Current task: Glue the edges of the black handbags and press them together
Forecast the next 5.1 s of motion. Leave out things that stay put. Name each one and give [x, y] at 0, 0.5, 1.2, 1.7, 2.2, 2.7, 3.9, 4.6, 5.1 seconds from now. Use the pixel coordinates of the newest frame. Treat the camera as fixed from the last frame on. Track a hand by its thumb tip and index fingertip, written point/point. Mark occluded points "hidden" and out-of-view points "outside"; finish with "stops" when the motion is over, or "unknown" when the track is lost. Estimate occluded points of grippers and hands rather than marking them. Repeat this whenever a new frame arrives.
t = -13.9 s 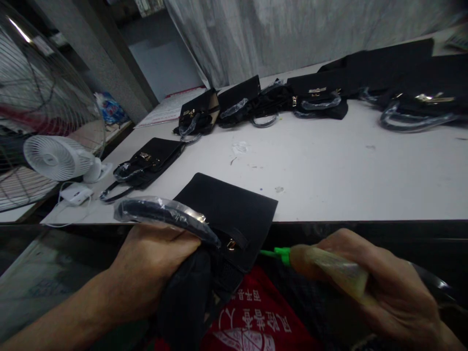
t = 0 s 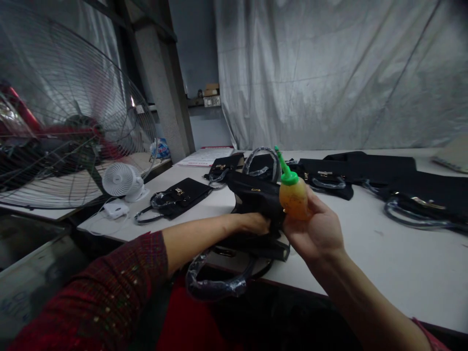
black handbag with plastic-wrapped handles: [250, 219] [250, 223] [235, 209] [249, 207] [254, 199] [245, 228] [253, 267] stops
glue bottle with green nozzle: [293, 196] [295, 193] [286, 201] [304, 199] [319, 209] [404, 253] [348, 249] [343, 247] [342, 245]
right hand: [303, 185]/[301, 180] [304, 187]/[298, 179] [294, 198]/[288, 185] [307, 200]/[300, 186] [320, 205]/[303, 192] [415, 245]/[412, 238] [351, 248]/[358, 254] [347, 247]/[357, 257] [346, 246]/[359, 257]

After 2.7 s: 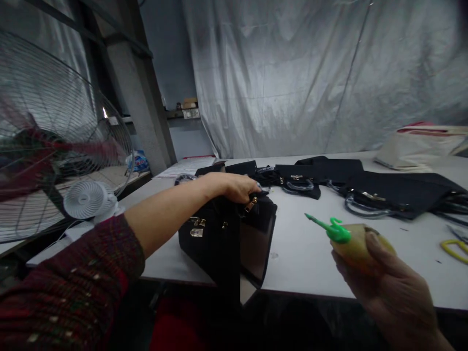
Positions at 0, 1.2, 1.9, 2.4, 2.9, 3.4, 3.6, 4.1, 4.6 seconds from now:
black handbag with plastic-wrapped handles: [225, 239] [238, 278] stops
glue bottle with green nozzle: [357, 245] [319, 247] [314, 246] [313, 244] [313, 251] [311, 257] [312, 257] [316, 273] [324, 299]
left hand: [249, 204]/[253, 205] [267, 238]/[267, 235] stops
right hand: [363, 236]/[361, 231] [320, 246]/[327, 250] [317, 245]/[326, 253] [315, 244]/[327, 253] [319, 254]/[328, 263] [319, 258]/[326, 266] [322, 262]/[325, 268] [329, 281]/[323, 279] [334, 298]/[326, 297]

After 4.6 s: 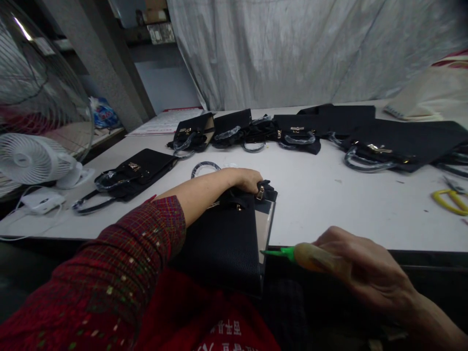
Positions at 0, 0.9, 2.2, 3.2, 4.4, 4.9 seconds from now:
black handbag with plastic-wrapped handles: [222, 236] [220, 235] [220, 236] [222, 238] [224, 204] [223, 209]
glue bottle with green nozzle: [316, 258] hidden [323, 230] [314, 239] [317, 246] [301, 241]
left hand: [257, 197]/[257, 194] [256, 197]/[257, 194] [257, 197]/[258, 195] [257, 197]/[258, 194] [256, 175]/[265, 155] [257, 186]/[259, 171]

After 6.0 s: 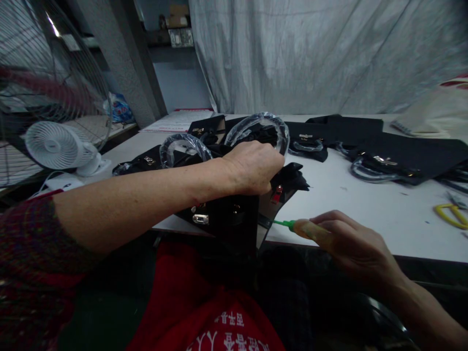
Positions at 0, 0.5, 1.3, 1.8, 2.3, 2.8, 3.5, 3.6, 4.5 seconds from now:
black handbag with plastic-wrapped handles: [235, 203] [234, 203] [233, 207] [231, 209] [226, 211] [223, 216] [219, 221] [216, 222] [220, 227]
glue bottle with green nozzle: [311, 231] [313, 232] [311, 243] [312, 243] [312, 243] [313, 256] [314, 252] [311, 263] [317, 242]
left hand: [270, 185]/[270, 173] [267, 187]/[267, 174] [266, 188]/[266, 176] [265, 190]/[264, 178] [260, 194]/[258, 181] [254, 198]/[252, 185] [246, 205]/[244, 191] [245, 207]/[241, 193] [236, 223]/[238, 217]
right hand: [323, 240]/[312, 235] [319, 239]/[313, 235] [319, 249]/[313, 243] [322, 252]/[314, 246] [320, 253]/[312, 247] [320, 259]/[313, 252] [320, 259]/[311, 252] [319, 262]/[310, 256] [319, 251]/[316, 244]

